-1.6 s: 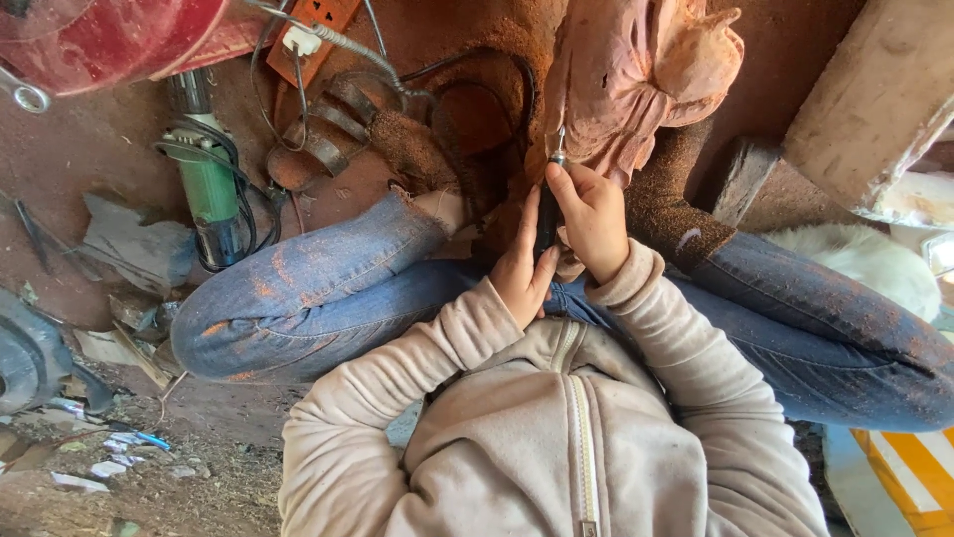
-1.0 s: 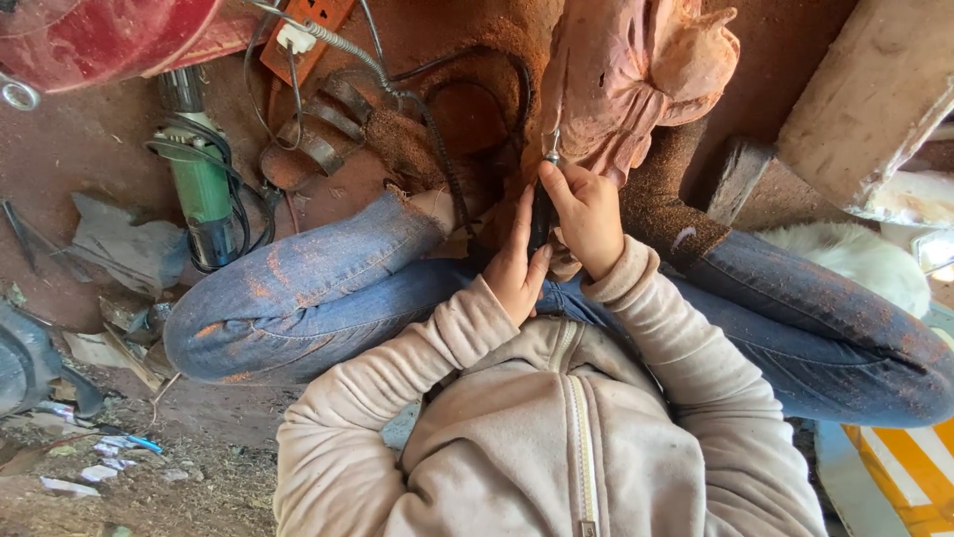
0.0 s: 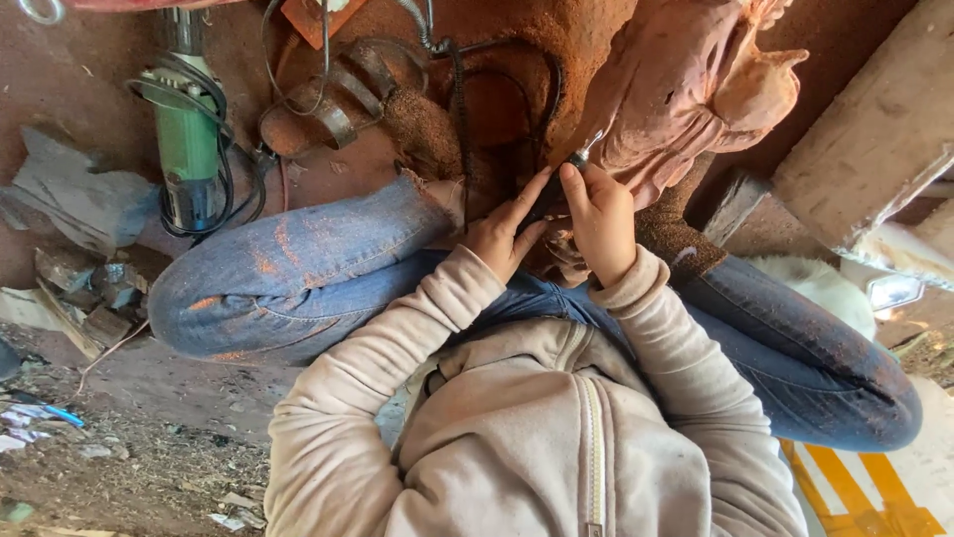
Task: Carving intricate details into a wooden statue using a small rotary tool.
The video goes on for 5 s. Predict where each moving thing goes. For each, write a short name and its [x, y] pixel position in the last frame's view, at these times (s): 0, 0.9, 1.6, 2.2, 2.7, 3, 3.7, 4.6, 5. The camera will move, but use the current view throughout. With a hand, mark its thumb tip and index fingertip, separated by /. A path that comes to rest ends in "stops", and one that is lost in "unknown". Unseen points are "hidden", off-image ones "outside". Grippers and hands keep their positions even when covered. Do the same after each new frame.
black handheld rotary carving tool: [549, 195] [548, 188] [547, 194] [553, 183] [550, 180] [553, 188] [618, 249] [624, 205] [623, 203]
left hand: [552, 222]/[553, 174] [552, 216]/[551, 165] [556, 220]/[552, 170] [559, 207]/[561, 152] [554, 206]/[552, 152] [555, 216]/[557, 160] [618, 274]/[615, 215] [645, 226]/[630, 152] [643, 223]/[626, 155]
right hand: [562, 163]/[565, 204] [565, 154]/[565, 189] [560, 163]/[569, 196] [578, 152]/[572, 180] [574, 145]/[574, 177] [572, 156]/[572, 188] [631, 218]/[641, 250] [628, 153]/[663, 204] [625, 151]/[662, 197]

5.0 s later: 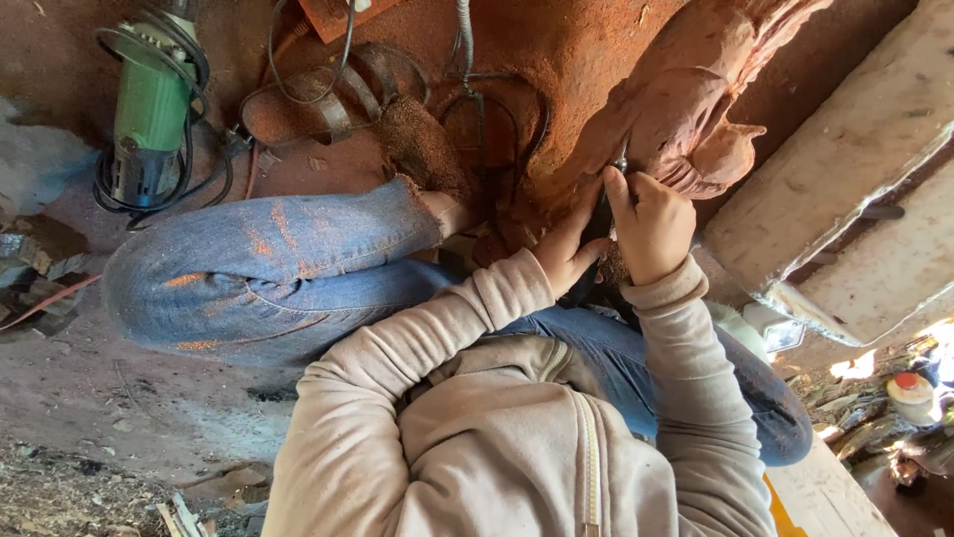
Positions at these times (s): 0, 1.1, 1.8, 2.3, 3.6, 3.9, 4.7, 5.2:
black handheld rotary carving tool: [599, 218] [604, 213] [605, 211] [603, 209] [571, 155] [568, 152] [559, 253] [578, 254]
left hand: [613, 238]/[605, 178] [621, 236]/[616, 174] [616, 230]/[613, 164] [613, 221]/[614, 159] [569, 177]/[581, 131] [564, 176]/[577, 128] [555, 274]/[567, 229] [568, 276]/[588, 232]
right hand: [609, 172]/[633, 216] [618, 161]/[637, 213] [619, 155]/[638, 211] [621, 152]/[637, 212] [598, 128]/[588, 173] [597, 126]/[588, 175] [579, 228]/[574, 260] [599, 239]/[585, 261]

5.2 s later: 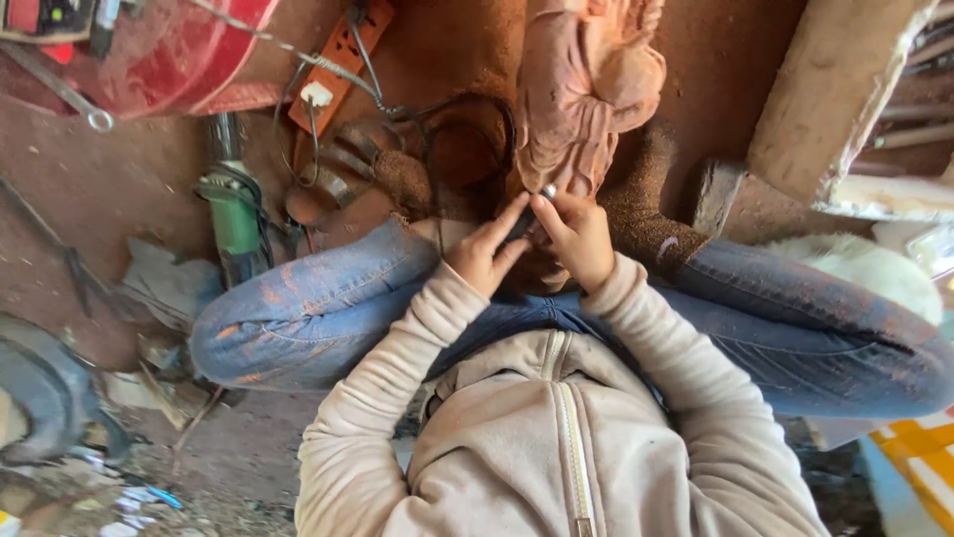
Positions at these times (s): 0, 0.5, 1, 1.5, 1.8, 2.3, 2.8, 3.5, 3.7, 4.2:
black handheld rotary carving tool: [523, 222] [530, 187] [520, 174] [520, 176] [521, 174] [525, 174] stops
left hand: [527, 245]/[523, 199] [534, 208]/[530, 162] [527, 191]/[530, 148] [529, 192]/[529, 148] [525, 191]/[527, 148] [530, 191]/[533, 147] [530, 192]/[530, 151] [534, 190]/[536, 146] stops
right hand: [532, 202]/[535, 226] [541, 156]/[555, 187] [535, 148]/[555, 183] [532, 147]/[553, 181] [536, 146]/[557, 182] [538, 145]/[560, 180] [536, 146]/[557, 180] [544, 143]/[555, 176] stops

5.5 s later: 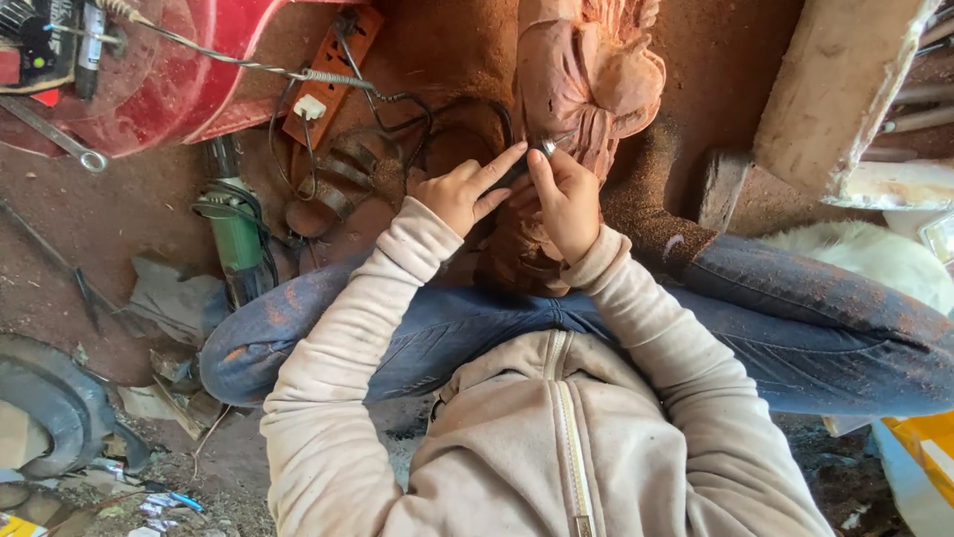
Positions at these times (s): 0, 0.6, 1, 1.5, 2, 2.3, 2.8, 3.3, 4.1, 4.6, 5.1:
black handheld rotary carving tool: [511, 175] [508, 174] [513, 204] [553, 261] [565, 228] [572, 217] [574, 219] [572, 229] [572, 202] [569, 212] [563, 243]
left hand: [510, 192]/[522, 150] [507, 195]/[518, 149] [512, 226]/[519, 177] [559, 286]/[551, 232] [573, 247]/[557, 196] [586, 230]/[566, 176] [582, 231]/[564, 181] [581, 247]/[563, 197] [578, 218]/[560, 164] [572, 232]/[556, 180] [569, 265]/[556, 211]
right hand: [536, 151]/[522, 180] [537, 156]/[525, 174] [538, 180]/[528, 205] [560, 228]/[561, 251] [566, 182]/[569, 197] [575, 170]/[580, 194] [577, 172]/[580, 203] [574, 186]/[580, 213] [579, 156]/[585, 189] [576, 167]/[578, 196] [571, 203]/[572, 231]

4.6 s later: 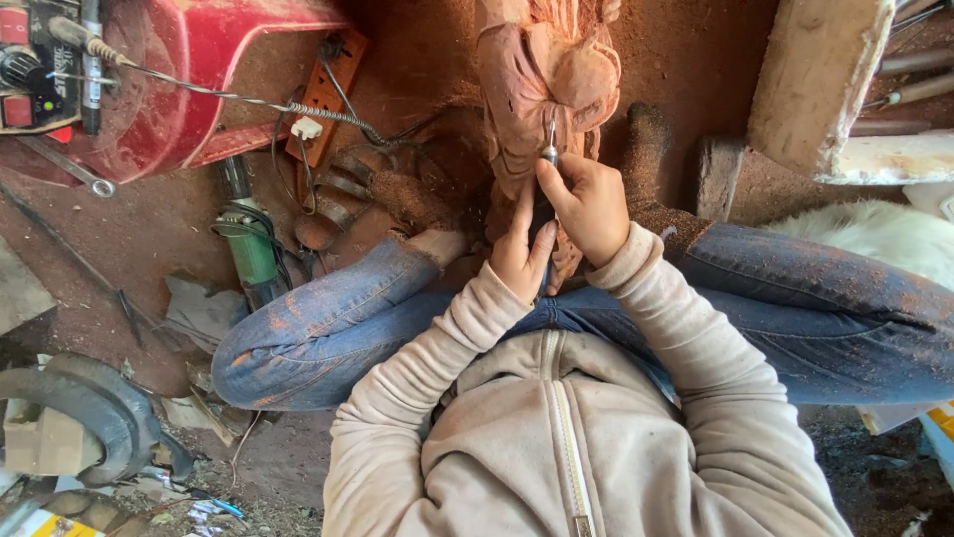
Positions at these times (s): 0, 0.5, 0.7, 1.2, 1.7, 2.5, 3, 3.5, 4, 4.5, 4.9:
black handheld rotary carving tool: [543, 207] [541, 238] [527, 248] [525, 241] [543, 244] [618, 257] [609, 261] [602, 265] [576, 261] [567, 268] [564, 275]
left hand: [549, 226]/[529, 178] [549, 260]/[532, 207] [529, 268]/[525, 224] [526, 263]/[521, 221] [546, 265]/[539, 219] [652, 274]/[623, 227] [633, 276]/[606, 239] [627, 283]/[607, 257] [596, 277]/[571, 240] [589, 278]/[574, 257] [590, 283]/[572, 259]
right hand: [541, 163]/[550, 191] [542, 198]/[549, 226] [530, 215]/[536, 240] [529, 209]/[530, 236] [550, 205]/[547, 232] [584, 220]/[595, 234] [577, 217]/[591, 234] [569, 230]/[587, 240] [559, 215]/[575, 234] [537, 227]/[562, 240] [535, 234]/[557, 246]

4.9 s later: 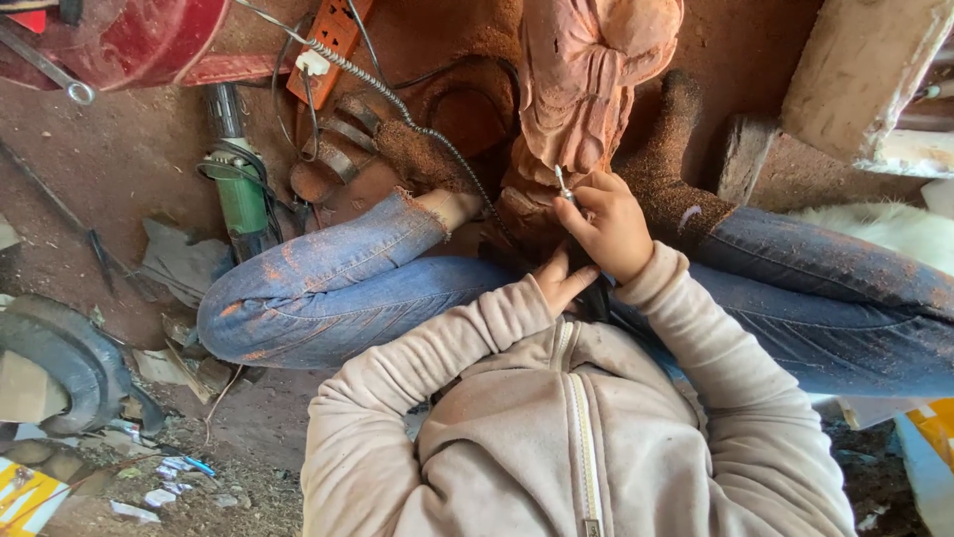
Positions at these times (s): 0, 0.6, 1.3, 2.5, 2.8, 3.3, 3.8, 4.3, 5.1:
black handheld rotary carving tool: [578, 249] [543, 250] [546, 236] [541, 234] [542, 234] [541, 234] [539, 234] [540, 231] [510, 242]
left hand: [606, 260]/[585, 235] [545, 274]/[539, 262] [553, 258]/[539, 244] [550, 254]/[541, 250] [550, 256]/[543, 253] [550, 254]/[540, 249] [545, 260]/[524, 247] [550, 256]/[537, 247] [517, 267]/[504, 252]
right hand: [555, 202]/[575, 217] [546, 210]/[545, 231] [553, 197]/[545, 221] [549, 193]/[551, 226] [549, 197]/[548, 230] [549, 192]/[550, 226] [551, 196]/[550, 232] [550, 191]/[549, 225] [521, 207]/[518, 225]

